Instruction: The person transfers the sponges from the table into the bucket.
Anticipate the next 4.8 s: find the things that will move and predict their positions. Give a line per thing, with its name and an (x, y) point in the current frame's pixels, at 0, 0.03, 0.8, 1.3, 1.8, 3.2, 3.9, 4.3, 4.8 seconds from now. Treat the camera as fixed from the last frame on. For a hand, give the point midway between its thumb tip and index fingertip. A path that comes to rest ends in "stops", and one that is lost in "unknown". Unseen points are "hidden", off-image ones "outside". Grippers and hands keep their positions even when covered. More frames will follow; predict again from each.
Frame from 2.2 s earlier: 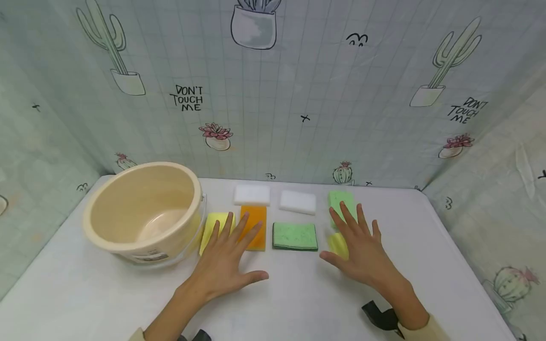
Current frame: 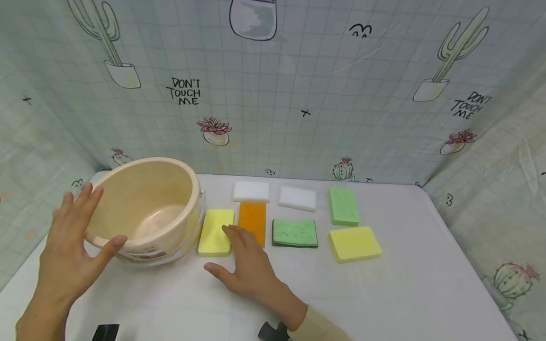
yellow sponge: (216, 232) (216, 232) (216, 232) (216, 229) (217, 229) (220, 249) (224, 242) (237, 223) (242, 207)
orange and yellow sponge: (253, 223) (253, 223) (253, 223) (255, 213) (241, 211) stops
left hand: (109, 214) (109, 214) (98, 205) (99, 207) (99, 207) (94, 209) (87, 207) stops
right hand: (213, 246) (213, 245) (211, 239) (213, 236) (211, 234) (224, 261) (234, 252) (248, 235) (252, 217)

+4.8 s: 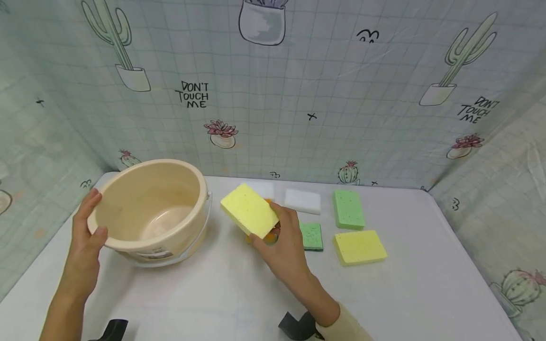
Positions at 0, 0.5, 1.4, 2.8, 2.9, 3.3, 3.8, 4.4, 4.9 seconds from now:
yellow sponge: (250, 210) (238, 198) (185, 184) (153, 184) (153, 184) (154, 184) (161, 227) stops
right hand: (259, 220) (250, 208) (198, 193) (167, 188) (167, 189) (169, 188) (168, 188) (206, 193) (233, 208)

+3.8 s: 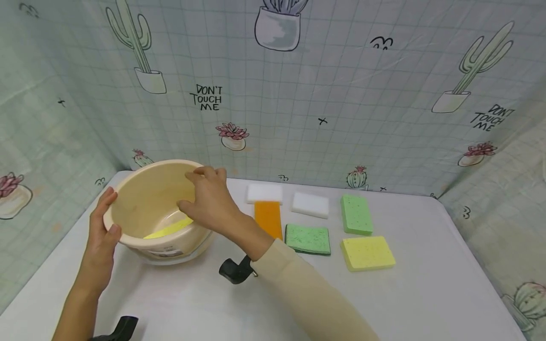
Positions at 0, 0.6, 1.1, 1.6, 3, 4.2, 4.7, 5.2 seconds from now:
orange and yellow sponge: (268, 221) (268, 221) (268, 221) (268, 221) (270, 221) (266, 222) (263, 222) (258, 209)
right hand: (181, 188) (218, 194) (243, 210) (260, 231) (266, 229) (264, 232) (264, 233) (265, 221)

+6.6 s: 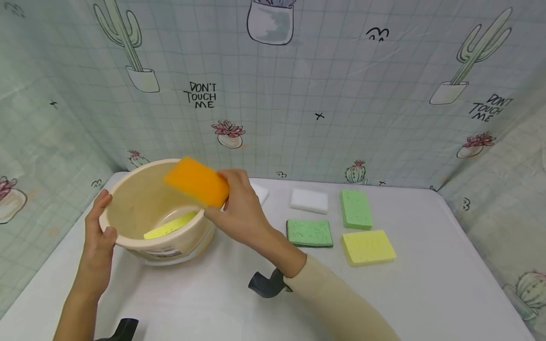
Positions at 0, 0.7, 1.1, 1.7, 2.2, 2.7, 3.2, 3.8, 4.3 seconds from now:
orange and yellow sponge: (197, 183) (171, 183) (156, 183) (147, 191) (143, 205) (144, 207) (175, 211) stops
right hand: (212, 190) (185, 186) (174, 184) (167, 193) (160, 201) (160, 203) (158, 202) (180, 196) (215, 205)

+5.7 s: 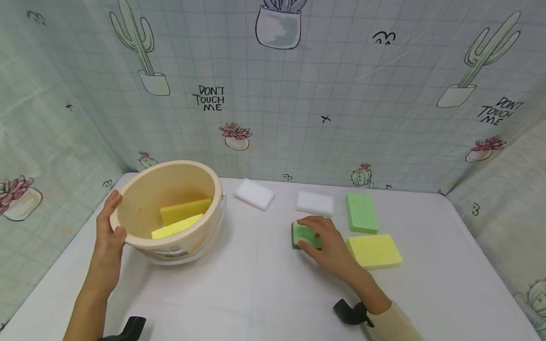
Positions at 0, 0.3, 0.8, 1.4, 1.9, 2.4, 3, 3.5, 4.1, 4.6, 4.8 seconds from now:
green sponge with dark scouring pad: (309, 236) (309, 236) (309, 236) (309, 236) (315, 234) (315, 235) (314, 231) (302, 223) (266, 202) (238, 195) (228, 195)
right hand: (298, 235) (310, 233) (328, 229) (327, 233) (327, 234) (326, 237) (326, 235) (315, 230) (285, 209) (258, 202) (247, 200)

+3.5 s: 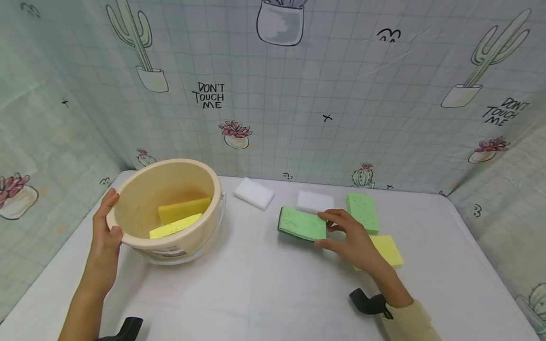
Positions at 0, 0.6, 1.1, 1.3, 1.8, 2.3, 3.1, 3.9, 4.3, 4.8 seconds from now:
green sponge with dark scouring pad: (303, 224) (267, 203) (238, 197) (228, 196) (202, 197) (190, 198) (168, 210) (163, 216) (172, 224) (172, 224)
right hand: (316, 231) (285, 210) (258, 203) (247, 201) (222, 198) (206, 197) (182, 204) (178, 208) (179, 201) (195, 196)

